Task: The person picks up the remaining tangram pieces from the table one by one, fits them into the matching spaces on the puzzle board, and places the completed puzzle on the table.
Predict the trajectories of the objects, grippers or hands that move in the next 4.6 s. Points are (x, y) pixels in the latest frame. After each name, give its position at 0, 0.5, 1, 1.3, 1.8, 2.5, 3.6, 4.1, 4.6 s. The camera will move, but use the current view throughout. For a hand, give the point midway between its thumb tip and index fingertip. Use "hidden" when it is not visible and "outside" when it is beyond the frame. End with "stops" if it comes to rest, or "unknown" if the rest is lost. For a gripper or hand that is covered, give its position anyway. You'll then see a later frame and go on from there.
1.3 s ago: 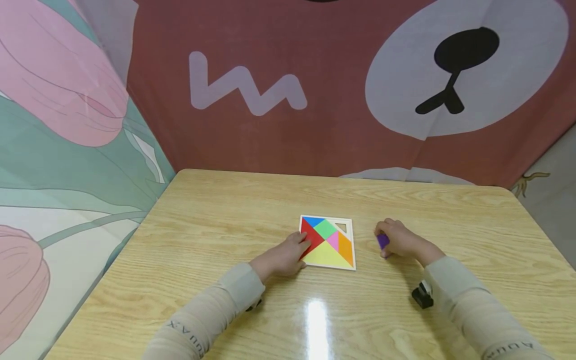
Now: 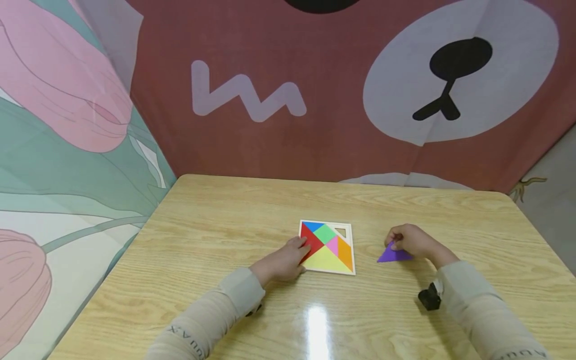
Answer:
purple triangle tangram piece: (393, 255) (382, 249) (369, 240) (364, 237) (360, 235) (351, 234) (345, 231) stops
right hand: (392, 247) (386, 240) (377, 231) (372, 230) (367, 228) (359, 227) (352, 224) stops

